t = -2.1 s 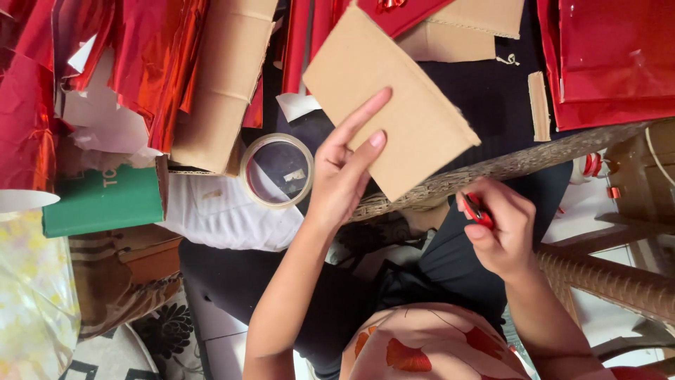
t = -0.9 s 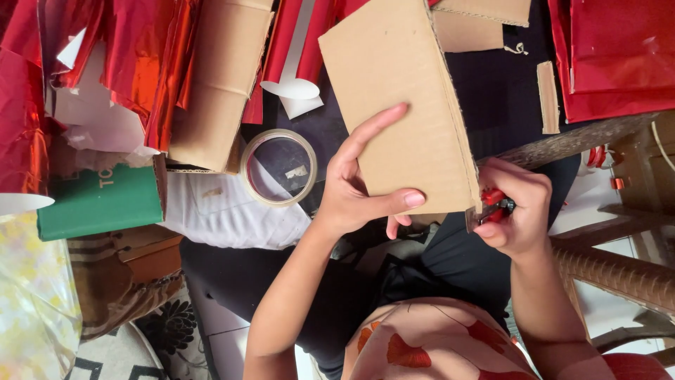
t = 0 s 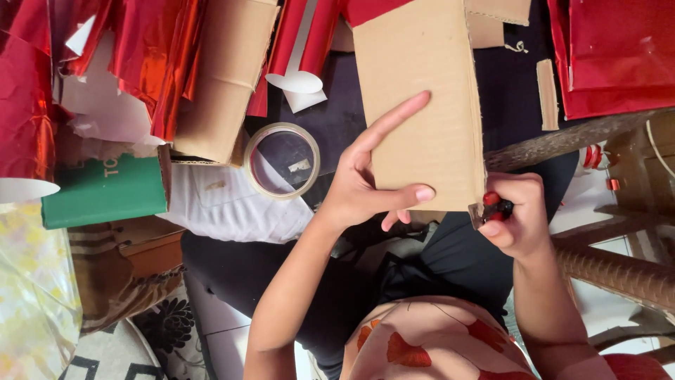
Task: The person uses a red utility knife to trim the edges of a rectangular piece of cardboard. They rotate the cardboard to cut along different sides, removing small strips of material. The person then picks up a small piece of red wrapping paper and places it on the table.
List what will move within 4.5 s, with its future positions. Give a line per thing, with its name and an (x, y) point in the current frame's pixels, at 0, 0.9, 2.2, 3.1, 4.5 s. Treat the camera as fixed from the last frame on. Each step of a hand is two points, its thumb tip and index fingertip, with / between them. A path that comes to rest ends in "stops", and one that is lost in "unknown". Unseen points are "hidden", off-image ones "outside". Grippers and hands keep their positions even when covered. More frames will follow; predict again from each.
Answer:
rectangular cardboard piece: (422, 106) (412, 68) (511, 74) (508, 76) (503, 92)
red utility knife: (491, 209) (513, 152) (579, 139) (562, 127) (554, 129)
left hand: (432, 191)/(422, 98) (410, 150)/(398, 102) (511, 67)/(527, 49) (534, 48)/(537, 46) (541, 75)/(536, 65)
right hand: (486, 226)/(500, 218) (456, 159)/(461, 165) (568, 151)/(575, 122) (563, 160)/(572, 67) (561, 166)/(557, 68)

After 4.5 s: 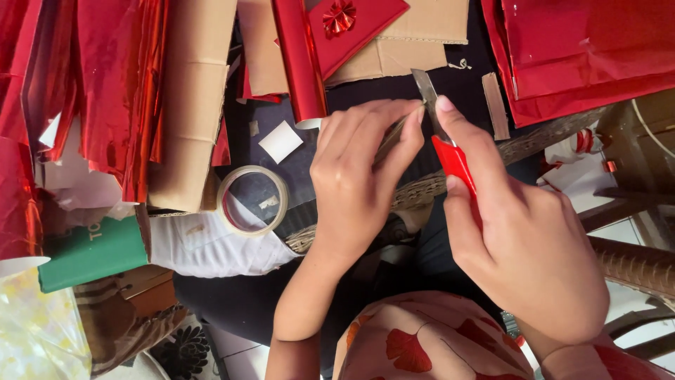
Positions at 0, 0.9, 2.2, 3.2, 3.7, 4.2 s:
rectangular cardboard piece: (392, 137) (382, 132) (383, 140) (312, 131) (330, 129) (355, 135)
red utility knife: (452, 158) (453, 171) (521, 199) (433, 168) (467, 130) (537, 61)
thin curved cardboard strip: hidden hidden hidden hidden (409, 123) (440, 66)
left hand: (419, 120)/(415, 111) (409, 113)/(405, 105) (402, 130)/(404, 117) (362, 207)/(369, 217) (375, 201)/(370, 211) (382, 199)/(385, 198)
right hand: (465, 191)/(445, 105) (465, 203)/(444, 119) (484, 204)/(497, 147) (398, 182)/(400, 185) (439, 124)/(442, 130) (508, 43)/(501, 40)

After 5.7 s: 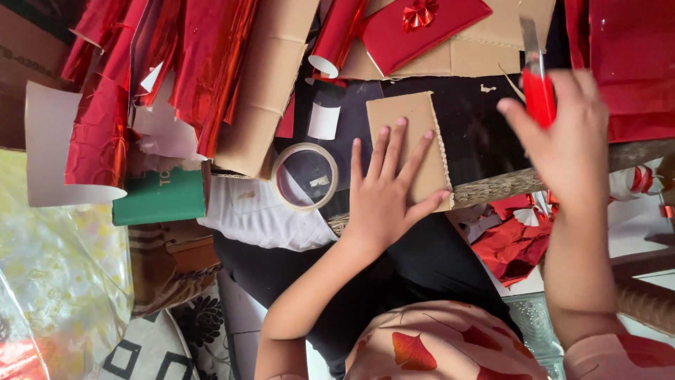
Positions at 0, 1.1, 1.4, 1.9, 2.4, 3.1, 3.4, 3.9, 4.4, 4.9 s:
rectangular cardboard piece: (411, 151) (397, 144) stops
red utility knife: (538, 90) (470, 186) (451, 171) (442, 164) (450, 183) (480, 224) (488, 240) (461, 149) (440, 135) (432, 137)
thin curved cardboard strip: (513, 84) (523, 108) stops
left hand: (450, 193)/(430, 133) (426, 165)/(411, 118) (422, 164)/(410, 119) (421, 160)/(407, 118) (421, 159)/(407, 116) (423, 159)/(408, 117) (421, 155)/(404, 114) (422, 153)/(407, 120) (421, 152)/(399, 109) (418, 151)/(398, 108)
right hand: (505, 100)/(544, 77) (470, 187)/(451, 138) (455, 176)/(438, 130) (444, 172)/(430, 132) (448, 188)/(435, 143) (473, 227)/(455, 179) (488, 249)/(465, 198) (451, 149)/(437, 98) (433, 132)/(418, 85) (425, 131)/(409, 93)

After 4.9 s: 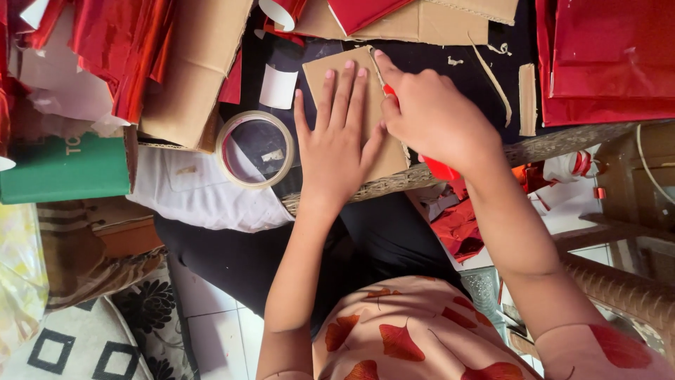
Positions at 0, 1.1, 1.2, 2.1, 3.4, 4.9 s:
red utility knife: (399, 106) (404, 111) (397, 106) (403, 131) (436, 168) (431, 184)
left hand: (384, 121)/(363, 70) (380, 116)/(360, 69) (380, 116)/(360, 68) (375, 110)/(360, 66) stops
right hand: (392, 97)/(376, 53) (398, 109)/(387, 53) (391, 102)/(377, 51) (397, 130)/(387, 80) (426, 165)/(416, 102) (422, 186)/(407, 131)

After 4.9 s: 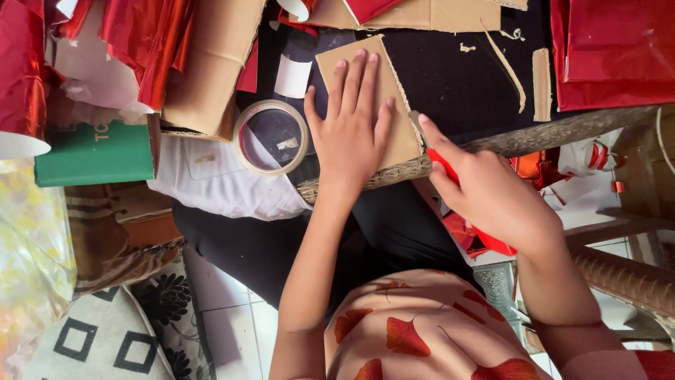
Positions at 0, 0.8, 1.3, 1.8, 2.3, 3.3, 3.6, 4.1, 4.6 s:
rectangular cardboard piece: (369, 106) (370, 102) (389, 100) (406, 107) (402, 103) (373, 71) (371, 72) (379, 82) (369, 87)
red utility knife: (446, 169) (476, 75) (472, 61) (472, 61) (472, 61) (450, 49) (480, 64) (456, 171) (448, 173)
left hand: (389, 98)/(373, 55) (407, 113)/(346, 59) (395, 119)/(351, 63) (378, 118)/(390, 92) (393, 124)/(372, 86) (387, 120)/(349, 68) (382, 127)/(354, 79) (402, 155)/(363, 90) (391, 165)/(350, 102)
right hand: (437, 172)/(421, 118) (474, 97)/(471, 49) (427, 117)/(428, 100) (434, 111)/(441, 88) (442, 120)/(437, 113) (452, 76)/(464, 39) (492, 98)/(489, 59) (442, 188)/(435, 165) (431, 187)/(439, 167)

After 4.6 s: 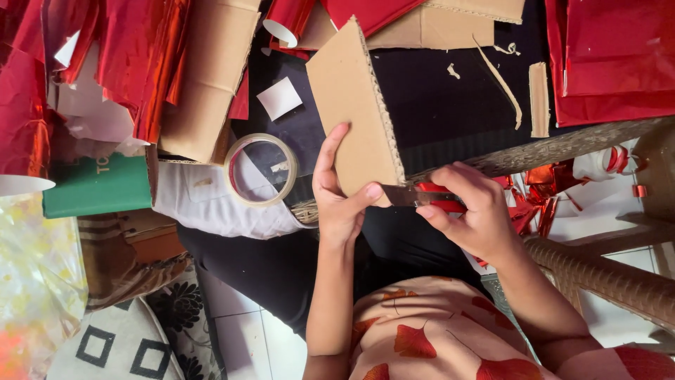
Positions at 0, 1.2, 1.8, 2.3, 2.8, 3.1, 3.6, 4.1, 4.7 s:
rectangular cardboard piece: (355, 111) (361, 115) (365, 116) (367, 122) (369, 120) (361, 119) (369, 122) (360, 117) (371, 126)
red utility knife: (435, 196) (433, 205) (430, 205) (428, 206) (429, 202) (431, 201) (431, 198) (430, 192) (422, 191)
left hand: (379, 188)/(339, 124) (371, 198)/(342, 125) (377, 198)/(347, 126) (376, 202)/(348, 130) (375, 196)/(350, 130) (366, 197)/(343, 127) (374, 198)/(351, 131) (369, 193)/(345, 126) (375, 202)/(355, 133)
right hand: (420, 209)/(429, 187) (421, 216)/(431, 197) (418, 215)/(432, 196) (415, 217)/(429, 194) (412, 211)/(427, 190) (416, 210)/(431, 190) (418, 211)/(432, 189) (412, 204)/(426, 184) (405, 202)/(418, 180)

